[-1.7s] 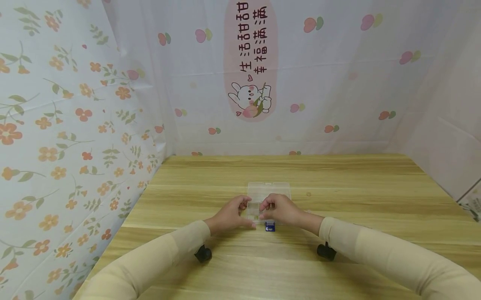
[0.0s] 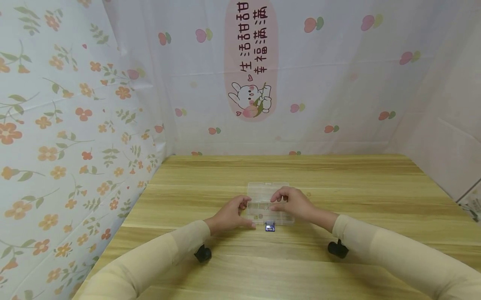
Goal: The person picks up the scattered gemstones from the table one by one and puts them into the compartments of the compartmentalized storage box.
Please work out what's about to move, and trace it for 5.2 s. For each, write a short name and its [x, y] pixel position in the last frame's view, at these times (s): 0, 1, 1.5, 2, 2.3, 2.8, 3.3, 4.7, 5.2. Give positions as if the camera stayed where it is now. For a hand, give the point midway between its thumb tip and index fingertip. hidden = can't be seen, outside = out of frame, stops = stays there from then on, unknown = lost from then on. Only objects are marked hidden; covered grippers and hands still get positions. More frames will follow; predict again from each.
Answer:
tiny pale gemstone: hidden [308, 212] [308, 212] [308, 212] [308, 212] [308, 212] [307, 212] [306, 206] [301, 204]
right hand: [274, 206] [303, 199] [310, 204] [312, 208] [312, 211] [311, 212] [311, 213] [309, 207] [305, 203]

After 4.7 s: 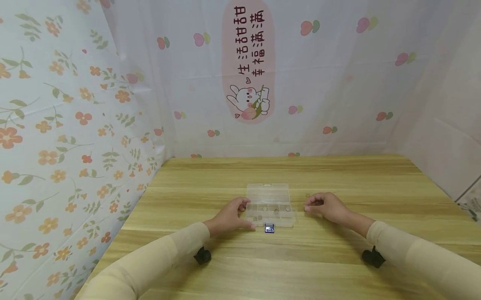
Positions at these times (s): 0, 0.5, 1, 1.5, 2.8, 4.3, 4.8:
tiny pale gemstone: [305, 207] [300, 204] [291, 204] [283, 206] [275, 214] [277, 217] [277, 217]
right hand: [308, 207] [304, 204] [294, 205] [285, 209] [277, 214] [286, 205] [297, 197]

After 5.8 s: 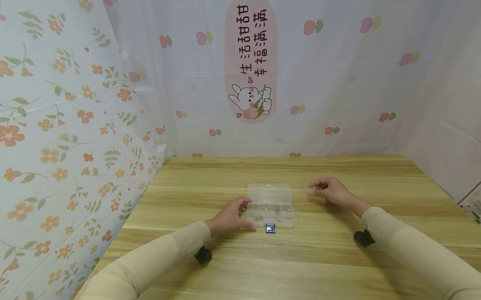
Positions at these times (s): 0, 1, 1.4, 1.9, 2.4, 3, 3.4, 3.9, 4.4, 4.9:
tiny amber gemstone: [309, 196] [309, 196] [308, 196] [308, 196] [307, 196] [308, 196] [305, 196] [300, 202] [295, 206] [290, 212]
right hand: [313, 190] [312, 196] [311, 197] [311, 197] [311, 198] [311, 196] [308, 197] [303, 203] [298, 208] [294, 214]

